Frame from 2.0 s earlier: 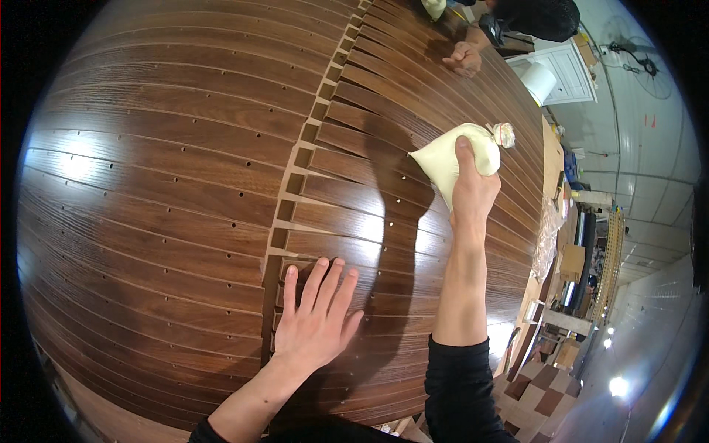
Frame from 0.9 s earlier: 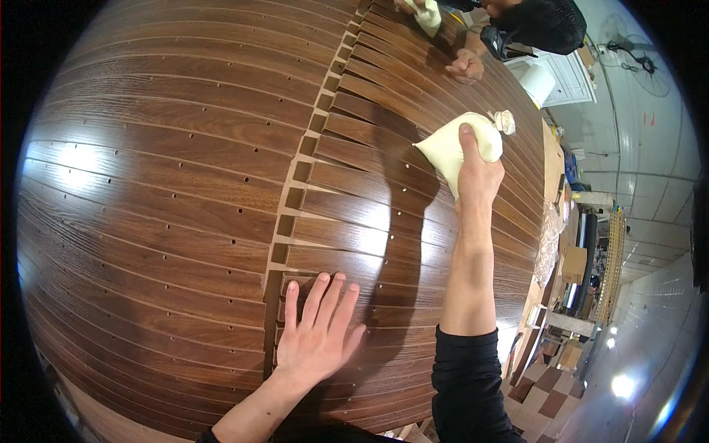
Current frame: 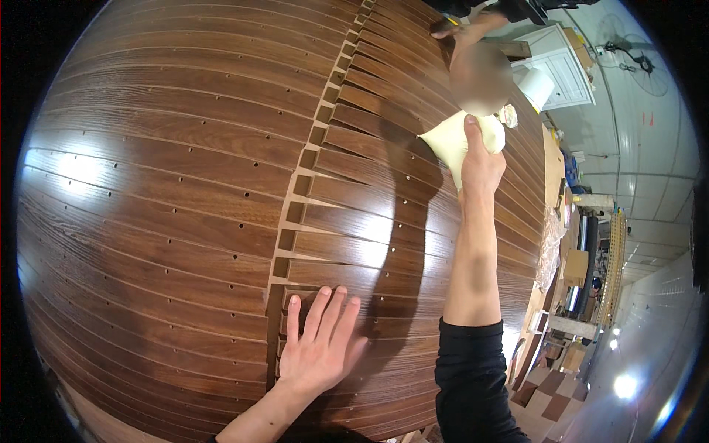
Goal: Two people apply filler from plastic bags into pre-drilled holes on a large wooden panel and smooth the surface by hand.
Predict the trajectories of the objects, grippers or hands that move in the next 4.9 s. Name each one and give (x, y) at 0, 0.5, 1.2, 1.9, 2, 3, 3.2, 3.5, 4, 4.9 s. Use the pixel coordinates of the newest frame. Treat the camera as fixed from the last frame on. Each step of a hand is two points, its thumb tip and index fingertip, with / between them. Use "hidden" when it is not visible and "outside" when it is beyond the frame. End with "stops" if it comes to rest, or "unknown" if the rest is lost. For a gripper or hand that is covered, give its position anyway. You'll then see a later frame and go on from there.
pale yellow plastic bag of filler: (456, 141) (473, 161) (452, 427) (423, 439) (422, 439) (415, 425) (419, 426) (426, 420) (419, 415) (425, 403)
left hand: (360, 342)/(351, 302) (359, 340)/(349, 302) (342, 348)/(338, 345) (320, 429)/(334, 413) stops
right hand: (468, 120)/(470, 122) (492, 145)/(479, 146) (475, 420)/(460, 414) outside/(438, 424) outside/(437, 424) (415, 425)/(422, 414) (421, 427)/(428, 415) (431, 419)/(436, 409) (421, 414)/(426, 404) (427, 402)/(433, 391)

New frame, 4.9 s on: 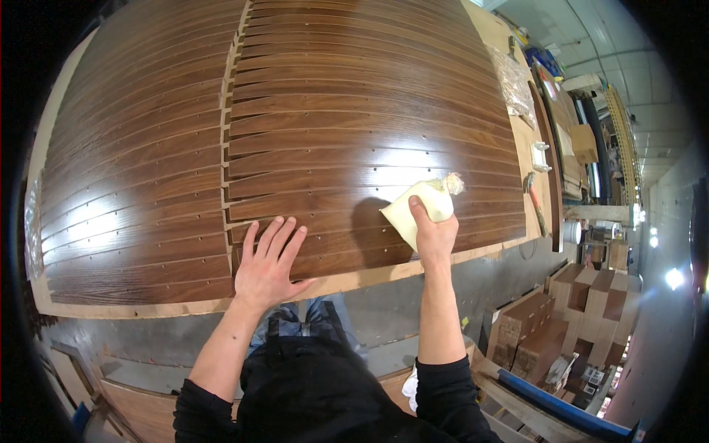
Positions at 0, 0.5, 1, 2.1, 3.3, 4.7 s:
pale yellow plastic bag of filler: (414, 208) (456, 243) (485, 302) (479, 239) (427, 202) (410, 177)
left hand: (309, 281)/(302, 230) (308, 281)/(302, 228) (381, 250)/(383, 199) (386, 277)/(399, 249) unknown
right hand: (412, 199)/(420, 193) (486, 242)/(465, 219) (513, 306)/(497, 269) (508, 242)/(483, 208) (443, 198)/(442, 189) (408, 171)/(419, 165)

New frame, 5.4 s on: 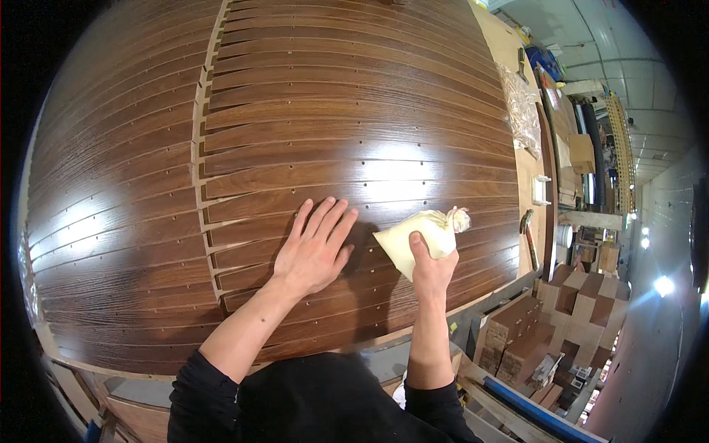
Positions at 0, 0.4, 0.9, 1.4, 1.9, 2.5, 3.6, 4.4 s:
pale yellow plastic bag of filler: (412, 238) (405, 230) (411, 213) (408, 211) (409, 190) (416, 186) (406, 150) (413, 137)
right hand: (410, 233)/(420, 222) (398, 229)/(410, 218) (409, 207)/(419, 198) (405, 206)/(415, 197) (407, 181)/(416, 173) (418, 173)/(425, 168) (406, 139)/(412, 134) (415, 122)/(421, 120)

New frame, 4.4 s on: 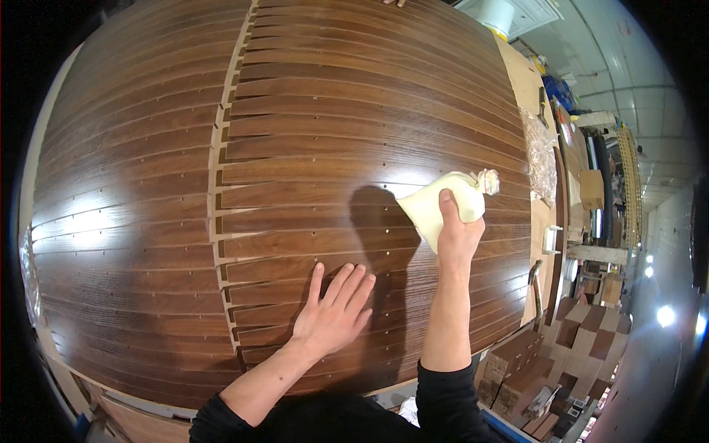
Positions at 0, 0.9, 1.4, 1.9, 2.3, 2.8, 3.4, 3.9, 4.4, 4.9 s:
pale yellow plastic bag of filler: (438, 205) (435, 186) (421, 164) (431, 157) (423, 141) (446, 153) (451, 198) (457, 188) (446, 188) (451, 190)
right hand: (442, 191)/(447, 186) (436, 172)/(441, 167) (423, 149)/(429, 146) (435, 139)/(440, 137) (425, 125)/(431, 124) (472, 138)/(448, 137) (480, 197)/(462, 171) (488, 192)/(464, 154) (475, 188)/(459, 160) (478, 192)/(456, 159)

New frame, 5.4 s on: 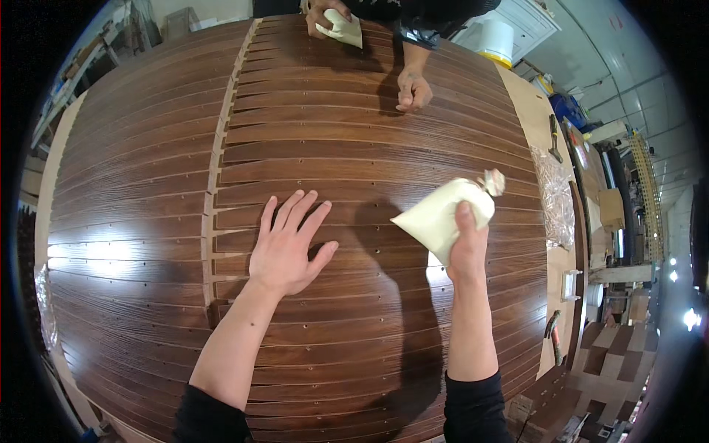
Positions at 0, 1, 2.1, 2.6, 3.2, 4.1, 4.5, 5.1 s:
pale yellow plastic bag of filler: (442, 217) (415, 191) (408, 168) (414, 152) (405, 149) (406, 132) (415, 122) (402, 117)
right hand: (461, 201)/(455, 189) (411, 175)/(419, 169) (406, 149)/(412, 149) (416, 131)/(420, 131) (404, 131)/(411, 131) (403, 113)/(410, 113) (414, 101)/(420, 103) (401, 95)/(411, 97)

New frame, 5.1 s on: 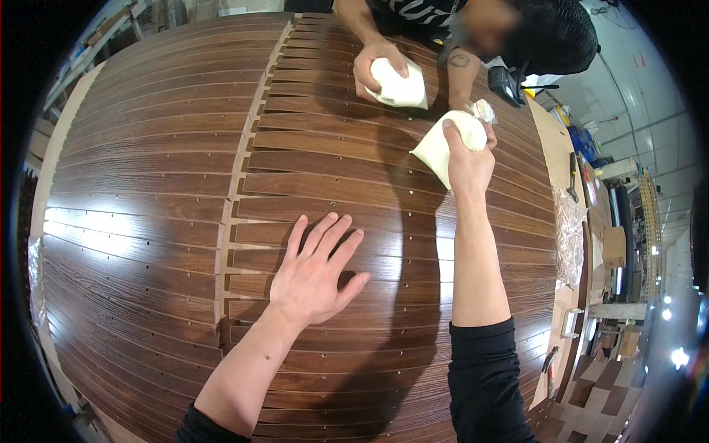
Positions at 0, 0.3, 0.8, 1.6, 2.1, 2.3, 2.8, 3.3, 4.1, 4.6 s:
pale yellow plastic bag of filler: (444, 145) (444, 147) (485, 368) outside outside outside (506, 393) (487, 302) (527, 222) (461, 122)
right hand: (448, 123)/(454, 125) (454, 129)/(460, 134) (517, 358)/(493, 336) outside outside outside/(531, 440) (527, 385)/(514, 374) (509, 298)/(491, 278) (554, 218)/(525, 194) (466, 102)/(459, 104)

